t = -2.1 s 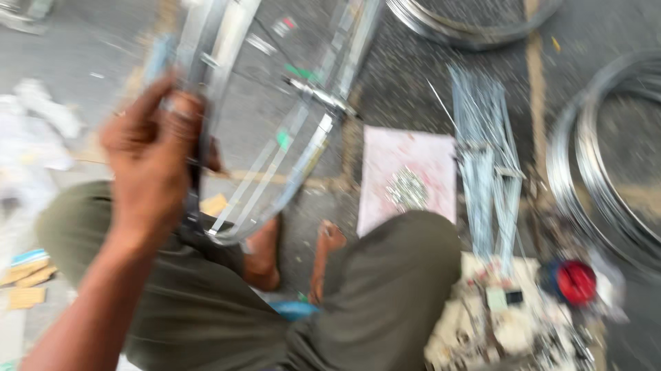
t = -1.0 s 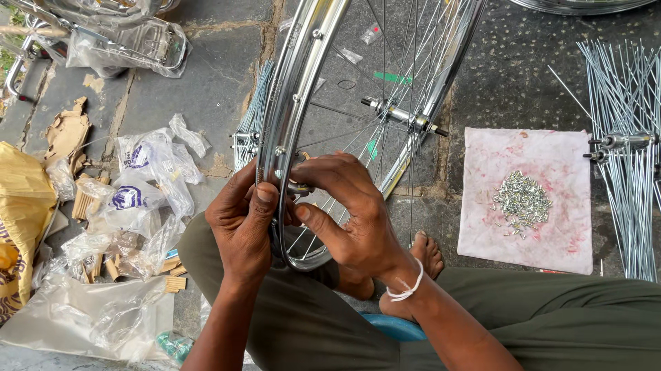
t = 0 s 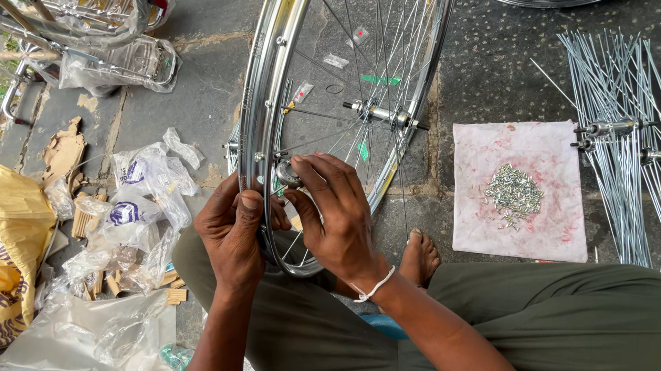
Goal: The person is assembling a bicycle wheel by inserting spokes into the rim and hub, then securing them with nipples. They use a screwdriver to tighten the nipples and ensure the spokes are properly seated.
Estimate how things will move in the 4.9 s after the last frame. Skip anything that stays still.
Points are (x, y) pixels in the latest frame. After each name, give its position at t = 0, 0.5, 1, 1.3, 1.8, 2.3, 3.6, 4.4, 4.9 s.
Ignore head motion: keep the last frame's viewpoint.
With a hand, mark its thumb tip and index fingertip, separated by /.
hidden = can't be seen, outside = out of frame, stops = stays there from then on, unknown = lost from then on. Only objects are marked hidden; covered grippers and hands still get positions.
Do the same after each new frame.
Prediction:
chrome spoked bicycle wheel: (348, 108) (351, 109) (348, 109) (347, 109) (347, 112) (341, 108) (323, 112) (298, 109) (296, 69)
round metal spoke key: (289, 174) (298, 181) (280, 191) (282, 193) (293, 179) (278, 191) (256, 172) (463, 248) (463, 248)
left hand: (250, 198)/(257, 167) (252, 201)/(261, 173) (249, 196)/(247, 178) (250, 198)/(245, 180) (245, 195)/(246, 184) (245, 194)/(245, 180) (235, 175)/(238, 176) (290, 95)/(289, 96) (322, 153)/(287, 99)
right hand: (286, 195)/(296, 160) (289, 200)/(306, 169) (295, 205)/(285, 182) (280, 198)/(263, 174) (291, 198)/(282, 168) (275, 198)/(271, 169) (280, 161)/(281, 156) (457, 184)/(461, 180) (340, 143)/(347, 104)

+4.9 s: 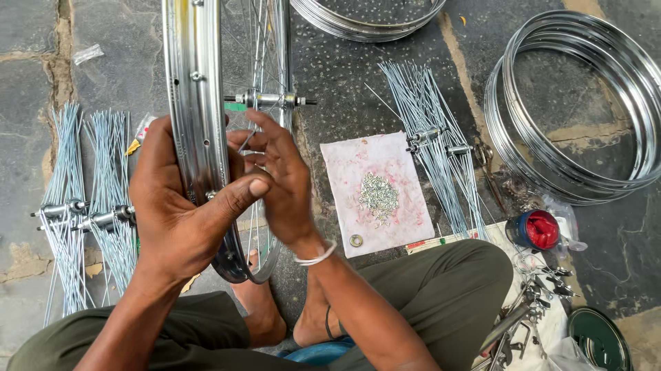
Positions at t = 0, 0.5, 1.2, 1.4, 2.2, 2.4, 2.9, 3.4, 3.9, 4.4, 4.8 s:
chrome spoked bicycle wheel: (232, 103) (219, 108) (244, 107) (239, 108) (238, 128) (206, 128) (226, 95) (212, 130) (218, 135) (198, 139) (188, 148)
left hand: (264, 178)/(221, 130) (263, 156)/(213, 94) (274, 187)/(234, 128) (271, 192)/(229, 141) (268, 181)/(240, 135) (238, 173)/(200, 123) (267, 167)/(250, 115) (265, 196)/(264, 164) (273, 200)/(267, 177) (264, 201)/(259, 155) (270, 191)/(260, 165)
right hand: (257, 168)/(259, 131) (284, 157)/(290, 155) (285, 143)/(291, 146) (287, 140)/(287, 147) (268, 162)/(264, 134) (361, 149)/(362, 145) (380, 209)/(385, 206) (370, 210)/(370, 202) (371, 144)/(367, 141) (224, 162)/(191, 123) (232, 166)/(218, 152)

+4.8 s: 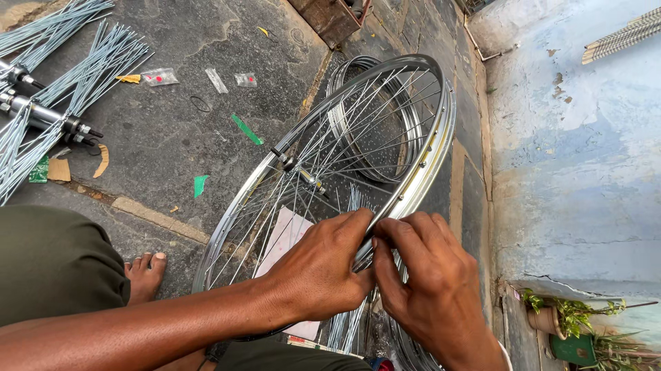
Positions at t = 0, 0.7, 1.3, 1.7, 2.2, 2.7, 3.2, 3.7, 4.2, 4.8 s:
chrome spoked bicycle wheel: (325, 183) (338, 185) (337, 181) (345, 181) (360, 194) (378, 207) (403, 185) (397, 192) (400, 194) (398, 174)
left hand: (370, 271)/(367, 241) (367, 278)/(372, 240) (373, 267)/(371, 235) (364, 212)/(380, 196) (392, 189)/(400, 164) (399, 190)/(405, 165) (397, 165)/(402, 145) (366, 156)/(359, 162) (394, 160)/(401, 128) (380, 227)/(370, 178)
right hand: (379, 243)/(381, 226) (382, 243)/(382, 222) (383, 238)/(386, 223) (388, 217)/(398, 215) (409, 153)/(426, 132) (434, 128)/(417, 123) (435, 101)/(412, 103) (437, 96)/(425, 91) (438, 99)/(430, 96) (360, 172)/(366, 165)

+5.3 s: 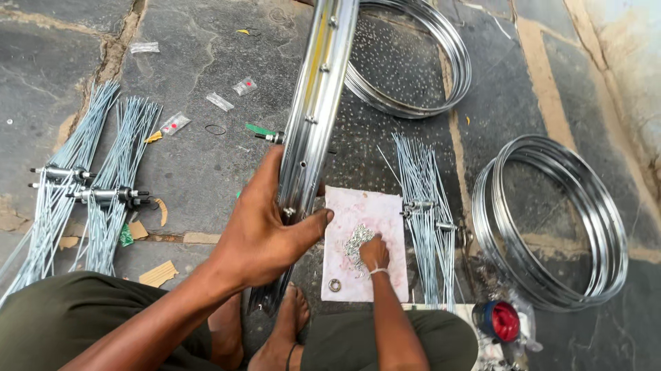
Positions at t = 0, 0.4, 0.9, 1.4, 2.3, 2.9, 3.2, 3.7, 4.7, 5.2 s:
chrome spoked bicycle wheel: (308, 139) (299, 139) (289, 139) (271, 146) (256, 153) (255, 155) (246, 157) (249, 153) (295, 130) (342, 143)
small silver spoke nipple: hidden hidden hidden (324, 187) (292, 186) (285, 188) hidden hidden hidden hidden
left hand: (324, 216)/(311, 168) (313, 223)/(305, 174) (312, 221)/(305, 164) (311, 231)/(307, 175) (314, 237)/(314, 182) (311, 234)/(309, 184) (311, 235)/(307, 180) (308, 231)/(306, 175) (265, 166)/(266, 129) (274, 157)/(273, 126)
right hand: (364, 236)/(375, 232) (355, 253)/(362, 249) (345, 237)/(352, 236) (334, 190)/(337, 168) (300, 192)/(293, 174) (293, 190)/(285, 178) (290, 189)/(288, 182) (289, 190)/(290, 180) (285, 167)/(271, 147) (279, 165)/(261, 148)

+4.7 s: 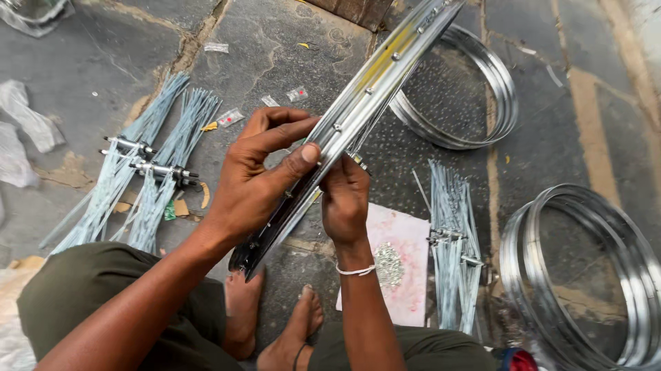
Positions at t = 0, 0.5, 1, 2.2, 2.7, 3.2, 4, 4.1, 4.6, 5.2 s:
chrome spoked bicycle wheel: (346, 129) (389, 146) (393, 148) (397, 152) (380, 135) (382, 142) (384, 149) (382, 155) (366, 143) (332, 148)
left hand: (314, 158)/(320, 125) (324, 150)/(326, 122) (326, 149)/(322, 122) (335, 151)/(328, 121) (339, 169)/(327, 154) (372, 218)/(361, 160) (375, 226)/(375, 172) (372, 226)/(370, 176) (371, 216)/(365, 161) (358, 217)/(348, 164)
right hand: (330, 164)/(320, 144) (326, 160)/(311, 142) (329, 159)/(317, 151) (339, 163)/(324, 140) (347, 196)/(342, 194) (338, 175)/(341, 167) (371, 188)/(358, 175) (358, 183)/(354, 162) (389, 264)/(396, 260) (414, 208)/(411, 206)

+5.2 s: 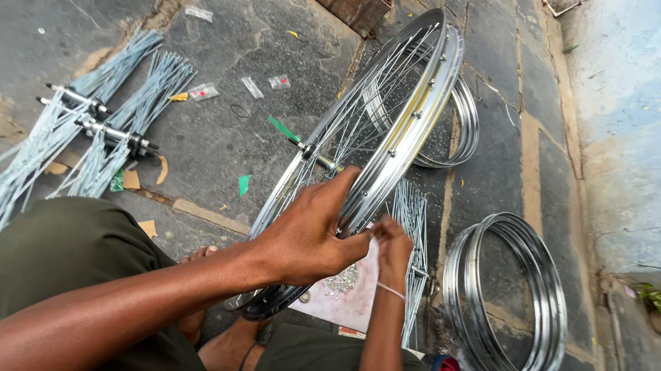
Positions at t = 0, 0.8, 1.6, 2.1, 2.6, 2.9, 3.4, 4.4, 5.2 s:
chrome spoked bicycle wheel: (351, 163) (314, 154) (329, 150) (381, 165) (421, 180) (417, 179) (411, 171) (402, 169) (343, 154)
left hand: (368, 237)/(363, 181) (350, 236)/(354, 198) (364, 222)/(359, 184) (377, 176)/(370, 175) (403, 185)/(378, 187) (398, 192)/(372, 196) (388, 175)/(365, 181) (396, 235)/(399, 191) (379, 230)/(383, 187)
right hand: (388, 224)/(386, 221) (362, 192)/(369, 153) (356, 193)/(358, 167) (350, 205)/(352, 200) (339, 196)/(353, 180) (324, 184)/(331, 179) (342, 208)/(343, 197) (385, 208)/(399, 196) (390, 193)/(386, 184)

